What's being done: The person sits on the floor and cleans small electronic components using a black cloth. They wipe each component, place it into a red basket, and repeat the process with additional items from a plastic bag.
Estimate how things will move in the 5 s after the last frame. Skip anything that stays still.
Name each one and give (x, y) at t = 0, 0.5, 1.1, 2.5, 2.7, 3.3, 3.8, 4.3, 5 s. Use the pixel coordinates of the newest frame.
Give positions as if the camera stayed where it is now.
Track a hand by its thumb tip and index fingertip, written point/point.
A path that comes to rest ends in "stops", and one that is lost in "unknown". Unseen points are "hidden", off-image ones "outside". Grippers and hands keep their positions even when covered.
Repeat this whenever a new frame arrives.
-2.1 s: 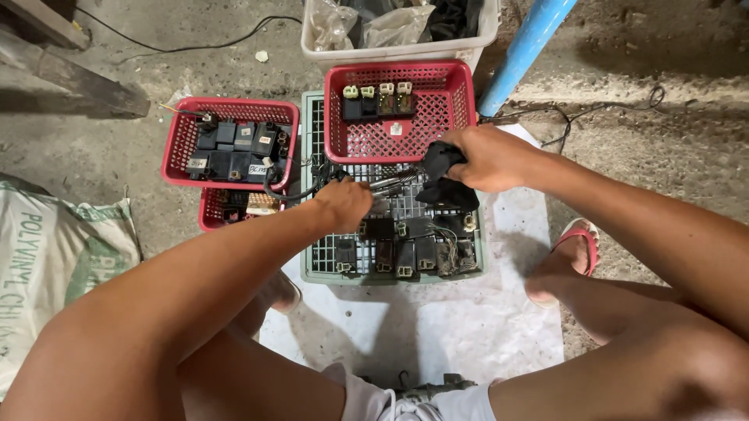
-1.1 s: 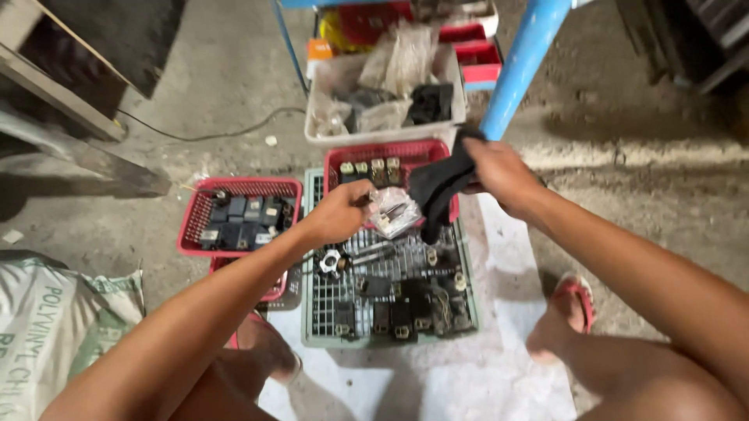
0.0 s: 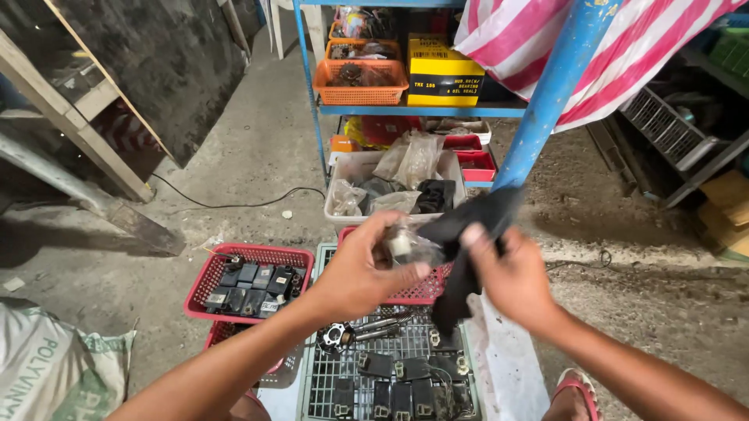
black cloth: (468, 240) (480, 242) (450, 225) (478, 120) (504, 97) (485, 221) (491, 111) (545, 31) (541, 93)
electronic component in clear plastic wrap: (404, 247) (410, 256) (422, 207) (442, 122) (436, 108) (455, 139) (433, 56) (445, 57) (447, 81)
left hand: (429, 272)/(414, 223) (404, 233)/(410, 227) (465, 204)/(434, 199) (422, 48)/(430, 105) (397, 33)/(418, 94) (498, 106)/(456, 139) (466, 56)/(450, 42) (441, 81)/(454, 34) (436, 99)/(462, 45)
right hand: (471, 239)/(468, 250) (493, 310)/(492, 312) (420, 257)/(446, 215) (533, 38)/(490, 89) (579, 37)/(502, 47) (443, 111)/(431, 139) (489, 67)/(468, 72) outside outside/(561, 44)

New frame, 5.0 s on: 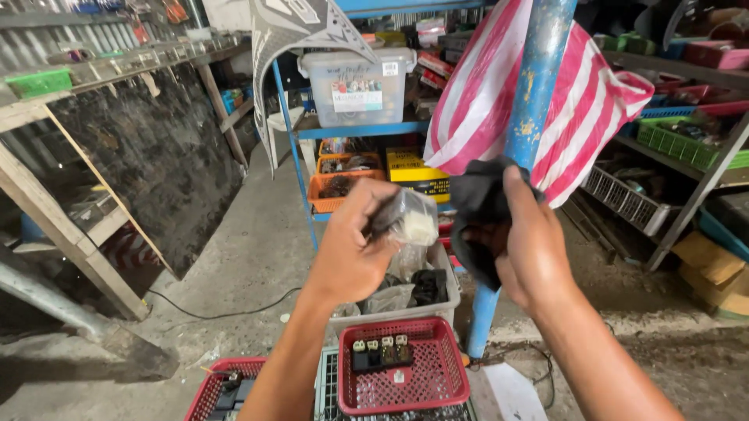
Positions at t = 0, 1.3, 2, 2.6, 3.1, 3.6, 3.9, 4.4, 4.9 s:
black cloth: (482, 213) (434, 232) (486, 210) (474, 218) (437, 233) (452, 223) (459, 199) (450, 229) (468, 217)
electronic component in clear plastic wrap: (407, 219) (399, 235) (408, 228) (411, 234) (392, 233) (411, 243) (408, 223) (415, 247) (416, 245)
left hand: (402, 230)/(414, 197) (417, 241)/(414, 218) (413, 235)/(419, 204) (409, 243)/(410, 211) (409, 232)/(411, 205) (401, 235)/(412, 218) (402, 225)/(412, 204) (393, 245)/(420, 224) (412, 246)/(427, 224)
right hand: (510, 155)/(490, 176) (437, 236)/(432, 219) (474, 215)/(466, 202) (505, 180)/(485, 210) (454, 222)/(429, 243) (468, 191)/(457, 190) (482, 189)/(440, 201) (442, 206)/(433, 219) (500, 176)/(461, 186)

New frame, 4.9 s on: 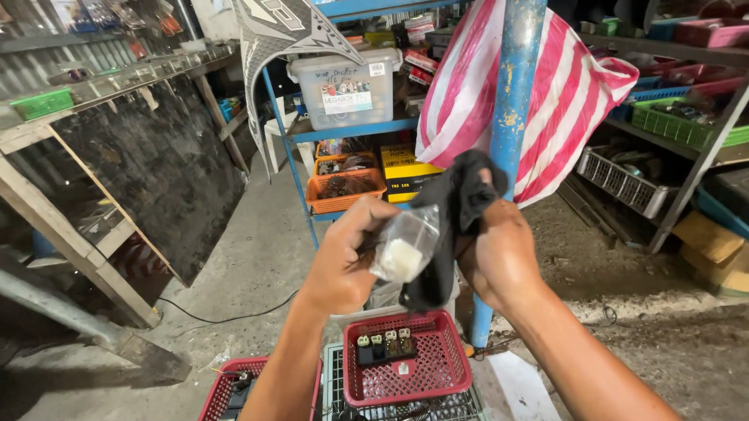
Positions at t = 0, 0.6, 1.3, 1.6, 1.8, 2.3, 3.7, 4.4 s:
black cloth: (454, 216) (449, 234) (439, 251) (460, 251) (441, 239) (469, 226) (394, 248) (475, 199)
electronic component in clear plastic wrap: (404, 246) (411, 250) (401, 250) (408, 244) (406, 234) (435, 213) (360, 201) (401, 235)
left hand: (401, 247)/(413, 225) (396, 243)/(421, 231) (396, 243)/(405, 220) (402, 236)/(405, 220) (409, 230)/(409, 205) (429, 249)/(418, 176) (338, 198)/(366, 203) (357, 202)/(400, 208)
right hand: (482, 176)/(446, 186) (448, 194)/(437, 225) (429, 207)/(422, 221) (476, 186)/(456, 227) (439, 204)/(432, 197) (479, 174)/(458, 193) (400, 268)/(370, 217) (503, 177)/(476, 146)

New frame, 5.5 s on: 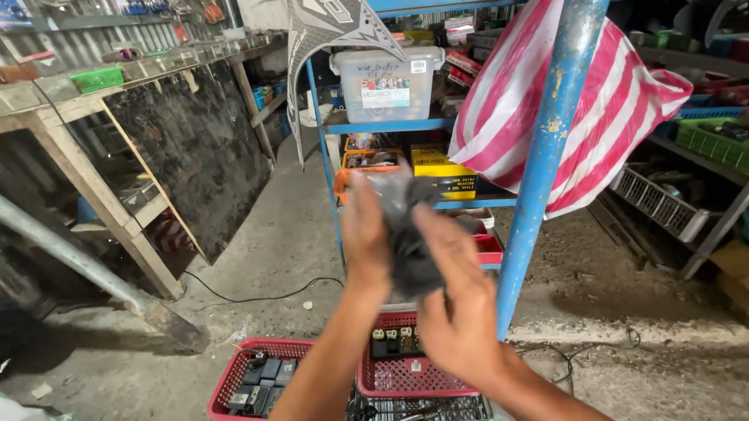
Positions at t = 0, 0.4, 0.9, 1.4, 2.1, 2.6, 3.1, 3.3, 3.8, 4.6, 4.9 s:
black cloth: (413, 246) (432, 247) (442, 244) (466, 238) (459, 231) (469, 226) (465, 219) (457, 221) (471, 229) (513, 227) (535, 208)
electronic component in clear plastic wrap: (387, 199) (390, 197) (415, 210) (405, 205) (414, 211) (418, 210) (418, 228) (422, 240) (435, 253) (457, 271) (447, 243)
left hand: (357, 184)/(395, 198) (352, 176)/(391, 167) (383, 196)/(418, 204) (372, 175)/(408, 175) (386, 191)/(422, 180) (400, 171)/(423, 184) (396, 180)/(441, 185) (411, 186)/(448, 201) (421, 191)/(463, 212) (451, 212)/(478, 234) (417, 191)/(452, 203)
right hand: (432, 291)/(414, 215) (444, 283)/(444, 218) (454, 233)/(444, 236) (468, 239)/(460, 197) (473, 255)/(464, 195) (479, 211)/(464, 221) (478, 227)/(459, 171) (444, 223)/(438, 183) (465, 223)/(463, 216) (509, 230)/(490, 222) (576, 191)/(538, 174)

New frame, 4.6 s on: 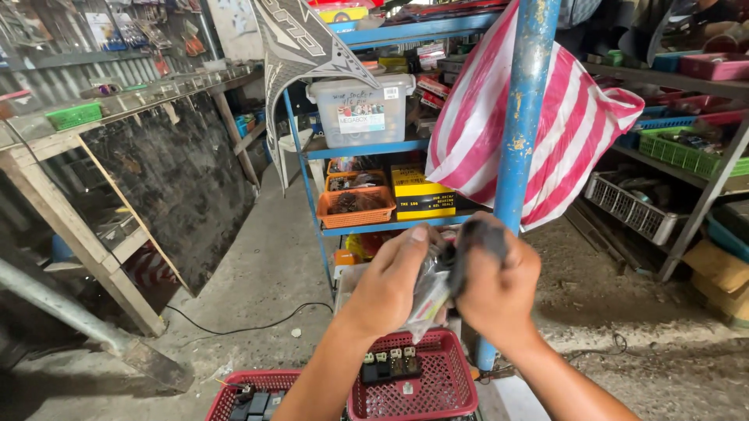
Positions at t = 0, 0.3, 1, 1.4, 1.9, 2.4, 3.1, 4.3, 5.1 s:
black cloth: (477, 246) (495, 228) (398, 250) (448, 223) (388, 259) (416, 254) (391, 253) (452, 286) (485, 263)
electronic component in clear plastic wrap: (429, 290) (421, 263) (403, 266) (392, 268) (358, 260) (380, 256) (365, 222) (422, 232) (409, 231)
left hand: (421, 234)/(447, 253) (390, 215)/(423, 224) (370, 223)/(395, 233) (374, 209)/(402, 242) (341, 204)/(364, 194) (354, 205)/(379, 215) (338, 208)/(380, 206) (441, 258)/(414, 190) (418, 238)/(401, 214)
right hand: (474, 248)/(456, 242) (530, 211)/(495, 196) (412, 270)/(403, 207) (476, 204)/(457, 240) (398, 308)/(378, 231) (420, 254)/(407, 203) (405, 283)/(397, 223) (466, 237)/(446, 241) (494, 225)/(489, 192)

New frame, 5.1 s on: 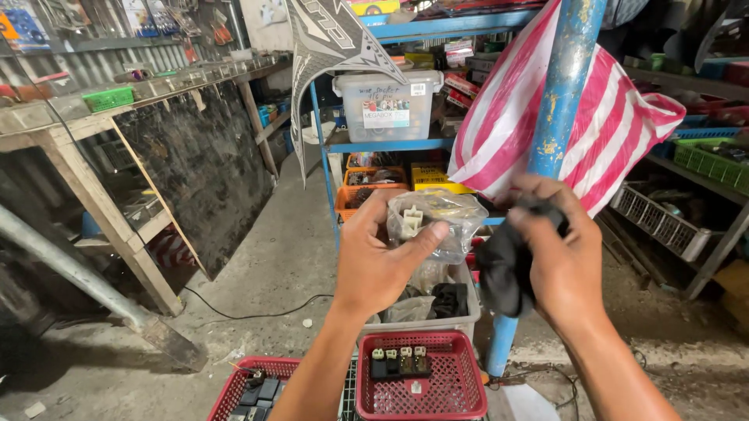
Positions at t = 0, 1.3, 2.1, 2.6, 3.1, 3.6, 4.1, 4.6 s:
black cloth: (509, 260) (499, 248) (490, 272) (492, 259) (473, 266) (465, 256) (443, 312) (448, 355)
electronic component in clear plastic wrap: (431, 223) (432, 233) (431, 234) (435, 246) (428, 228) (424, 233) (421, 262) (434, 353)
left hand: (440, 231)/(423, 205) (397, 202)/(416, 200) (432, 246)/(434, 239) (438, 273)/(436, 238) (434, 239)/(424, 200) (419, 246)/(426, 212) (419, 274)/(429, 248) (393, 246)/(398, 223)
right hand: (521, 220)/(516, 185) (452, 271)/(451, 253) (453, 264)/(461, 241) (450, 285)/(450, 223) (469, 273)/(464, 222) (446, 255)/(449, 222) (428, 286)/(437, 273) (440, 375)/(440, 354)

